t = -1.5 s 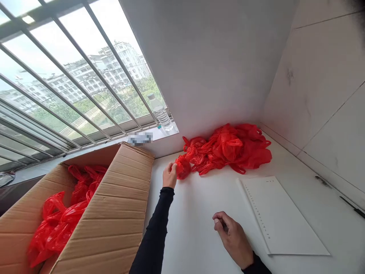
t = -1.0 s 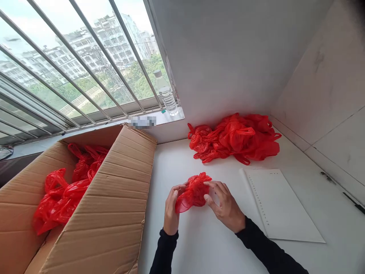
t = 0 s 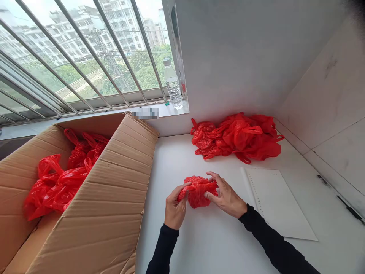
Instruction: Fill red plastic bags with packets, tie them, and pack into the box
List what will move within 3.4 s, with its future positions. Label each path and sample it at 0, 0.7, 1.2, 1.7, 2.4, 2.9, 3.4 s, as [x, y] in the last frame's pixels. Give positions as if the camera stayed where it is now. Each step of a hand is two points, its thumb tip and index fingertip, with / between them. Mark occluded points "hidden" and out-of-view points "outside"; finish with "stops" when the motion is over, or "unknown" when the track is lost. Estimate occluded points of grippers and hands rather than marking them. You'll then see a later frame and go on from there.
red plastic bag: [198, 191] [195, 183] [200, 195] [205, 194] [205, 190] [206, 196] [204, 198]
left hand: [189, 190]/[192, 183] [189, 186]/[190, 176] [190, 187]/[192, 180] [202, 195]/[201, 184] [200, 198]/[203, 187] [187, 200]/[194, 196] [183, 192]/[190, 189]
right hand: [207, 192]/[207, 179] [214, 189]/[210, 175] [209, 184]/[203, 176] [211, 182]/[206, 178] [214, 180]/[212, 173] [221, 181]/[218, 185] [215, 191]/[213, 190]

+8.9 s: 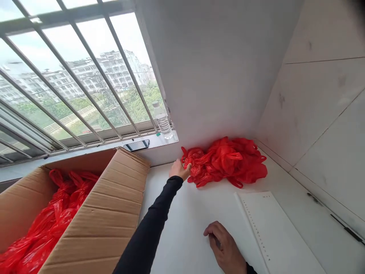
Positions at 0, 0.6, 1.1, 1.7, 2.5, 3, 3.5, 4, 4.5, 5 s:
red plastic bag with packets: hidden [189, 175] [211, 240] [210, 237] [205, 240] [197, 228] [198, 238] [203, 245] [203, 248] [207, 245]
right hand: [213, 234]/[206, 239] [215, 234]/[209, 240] [215, 236]/[208, 218] [224, 230]/[218, 214] [240, 231]/[244, 216] [203, 246]/[195, 230] [208, 255]/[214, 267] [212, 242]/[213, 244] [218, 259]/[206, 254] [233, 253]/[223, 249]

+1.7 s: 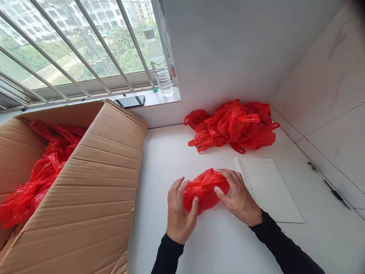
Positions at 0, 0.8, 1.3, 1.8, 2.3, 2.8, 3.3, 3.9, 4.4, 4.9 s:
red plastic bag with packets: [205, 191] [203, 195] [196, 184] [195, 192] [199, 197] [198, 199] [202, 197] [207, 198] [204, 202] [202, 201]
left hand: [193, 195]/[190, 184] [172, 199]/[174, 195] unknown
right hand: [220, 186]/[215, 174] [241, 188]/[250, 176] [201, 199]/[194, 186] [204, 205]/[208, 213] [207, 195]/[207, 196] [211, 206]/[199, 202] [225, 203]/[215, 199] [223, 193]/[222, 199] [216, 197]/[210, 198] [232, 193]/[227, 176]

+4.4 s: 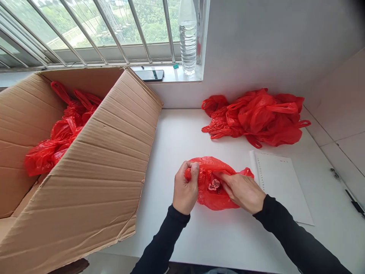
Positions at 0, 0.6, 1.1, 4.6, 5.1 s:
left hand: [198, 163]/[198, 174] [198, 176]/[190, 168] [193, 191]/[203, 185] unknown
right hand: [226, 182]/[218, 182] [246, 179]/[243, 162] [262, 178]/[261, 162] unknown

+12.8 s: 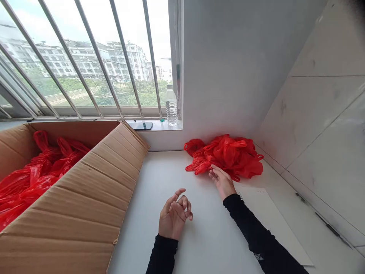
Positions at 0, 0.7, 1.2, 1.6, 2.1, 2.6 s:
red plastic bag: [201, 163] [200, 204] [206, 210] [207, 213] [210, 224] [207, 230]
left hand: [177, 195]/[185, 190] [195, 206]/[197, 195] [203, 215]/[202, 195] [200, 207]/[203, 196] [207, 212]/[206, 204] [201, 207]/[201, 201]
right hand: [213, 169]/[212, 167] [219, 196]/[213, 193] [222, 194]/[214, 189] [222, 201]/[220, 197] [219, 205]/[216, 191] [219, 209]/[211, 199]

